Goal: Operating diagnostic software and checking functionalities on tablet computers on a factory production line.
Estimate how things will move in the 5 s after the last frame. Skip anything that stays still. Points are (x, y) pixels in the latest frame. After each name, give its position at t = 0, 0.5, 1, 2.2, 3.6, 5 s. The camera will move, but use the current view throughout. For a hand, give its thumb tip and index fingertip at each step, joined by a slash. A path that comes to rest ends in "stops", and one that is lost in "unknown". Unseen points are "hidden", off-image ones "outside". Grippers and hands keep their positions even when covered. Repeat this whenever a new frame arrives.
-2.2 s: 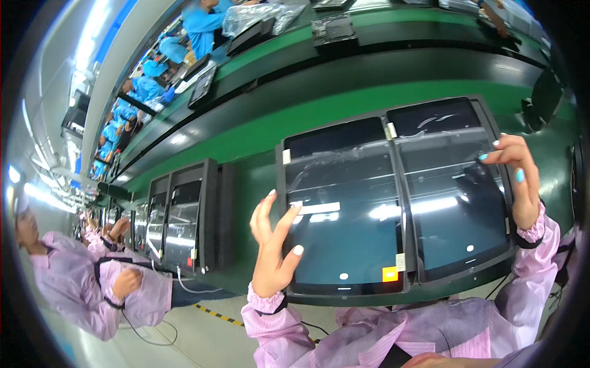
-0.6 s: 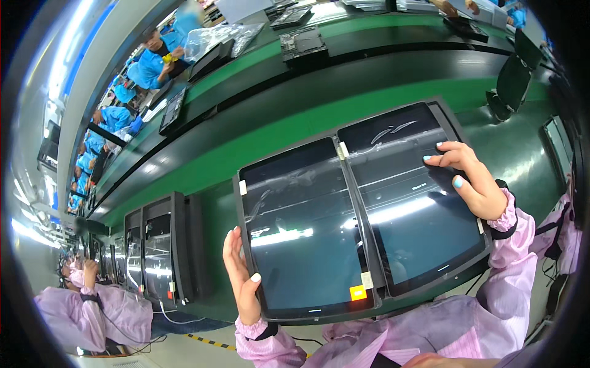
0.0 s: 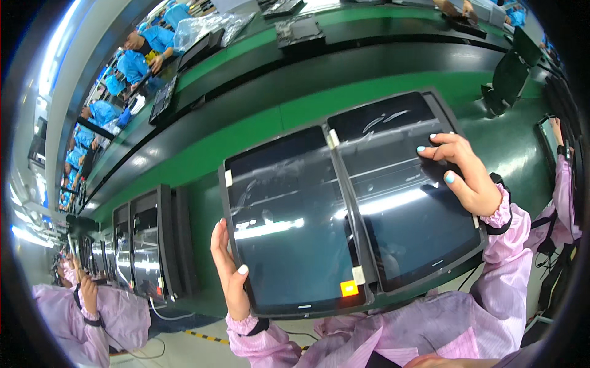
left hand: (249, 268)/(218, 222) (246, 275)/(218, 226) (254, 288)/(226, 236) (251, 273)/(221, 226) (243, 270)/(210, 228) (229, 265)/(212, 223)
right hand: (446, 176)/(437, 159) (452, 169)/(442, 151) (425, 297)/(417, 268) (456, 199)/(442, 173) (463, 163)/(456, 141) (463, 172)/(457, 139)

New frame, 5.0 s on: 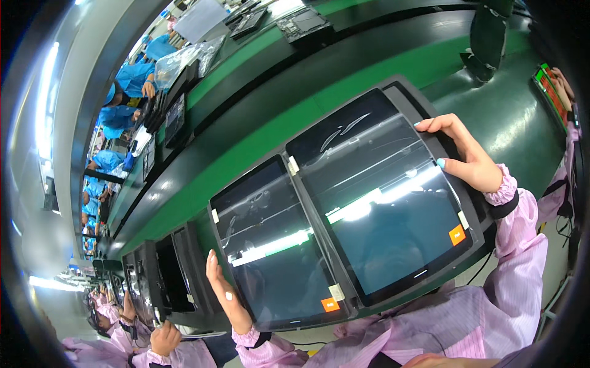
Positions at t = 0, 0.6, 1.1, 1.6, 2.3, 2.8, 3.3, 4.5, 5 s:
left hand: (227, 290)/(211, 255) (222, 289)/(215, 252) (221, 289)/(217, 252) (217, 292)/(211, 252) (218, 290)/(217, 255) (240, 290)/(224, 259) (237, 300)/(223, 267) (248, 302)/(231, 265) (251, 308)/(223, 265)
right hand: (447, 165)/(431, 130) (453, 165)/(435, 127) (461, 174)/(438, 126) (460, 185)/(438, 139) (466, 189)/(445, 133) (469, 185)/(447, 134) (472, 182)/(436, 143) (468, 177)/(450, 127) (468, 174)/(450, 126)

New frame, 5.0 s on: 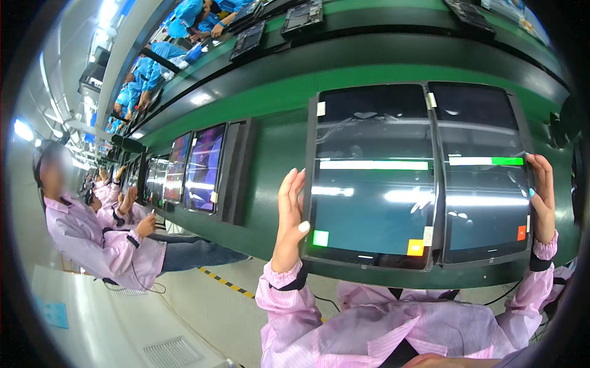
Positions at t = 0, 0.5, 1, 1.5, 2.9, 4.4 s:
left hand: (314, 227)/(295, 169) (327, 217)/(322, 175) (330, 229)/(328, 188) (324, 225)/(328, 191) (317, 228)/(329, 186) (325, 240)/(334, 184)
right hand: (532, 198)/(534, 153) (534, 195)/(537, 157) (537, 199)/(538, 163) (487, 272)/(485, 253) (480, 260)/(472, 248) (540, 247)/(540, 220)

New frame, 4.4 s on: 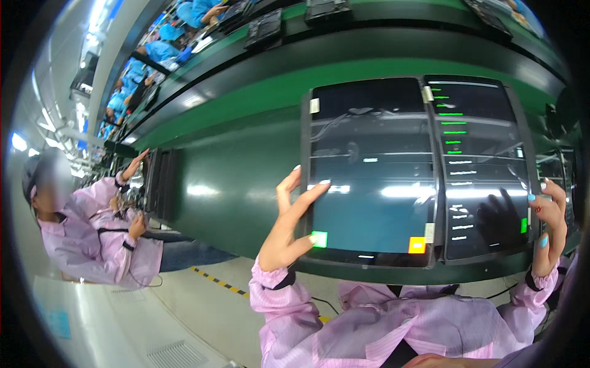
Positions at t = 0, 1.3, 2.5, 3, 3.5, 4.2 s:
black foam tray holding two tablets: (439, 167) (431, 152) (445, 128) (433, 122) (436, 165) (434, 168)
left hand: (319, 241)/(325, 184) (269, 197)/(254, 172) (318, 168)/(289, 130) (312, 172)/(278, 141) (312, 226)/(288, 174) (310, 239)/(290, 174)
right hand: (539, 239)/(538, 212) (568, 182)/(549, 170) (562, 154)/(549, 144) (565, 162)/(549, 153) (558, 161)/(545, 153) (549, 164)/(535, 155)

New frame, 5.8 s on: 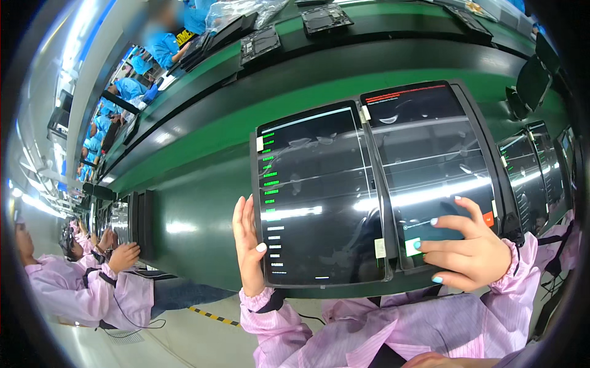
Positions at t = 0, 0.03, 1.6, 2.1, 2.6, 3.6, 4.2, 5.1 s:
black foam tray holding two tablets: (382, 184) (381, 184) (372, 177) (392, 161) (362, 180) (381, 182) stops
left hand: (264, 246)/(241, 197) (263, 244)/(241, 196) (242, 221)/(241, 187) unknown
right hand: (441, 275)/(435, 254) (438, 275)/(433, 255) (503, 169)/(496, 153) (488, 192)/(490, 162) (489, 193)/(491, 162) (447, 269)/(445, 257) (434, 275)/(431, 262) (462, 268)/(466, 241)

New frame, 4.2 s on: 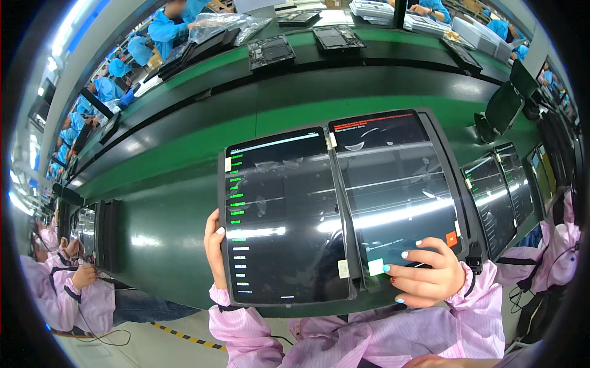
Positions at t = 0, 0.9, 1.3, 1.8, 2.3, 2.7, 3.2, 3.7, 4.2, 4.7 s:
black foam tray holding two tablets: (344, 205) (343, 205) (344, 205) (341, 207) (336, 203) (340, 194) (332, 192) (344, 190) (337, 199) (333, 205)
right hand: (401, 293)/(396, 280) (429, 285)/(431, 259) (462, 223)/(458, 194) (474, 204)/(465, 172) (482, 187)/(468, 174) (469, 199)/(460, 184) (470, 197)/(459, 188) (470, 195)/(461, 190) (470, 196)/(460, 192) (481, 219)/(476, 207)

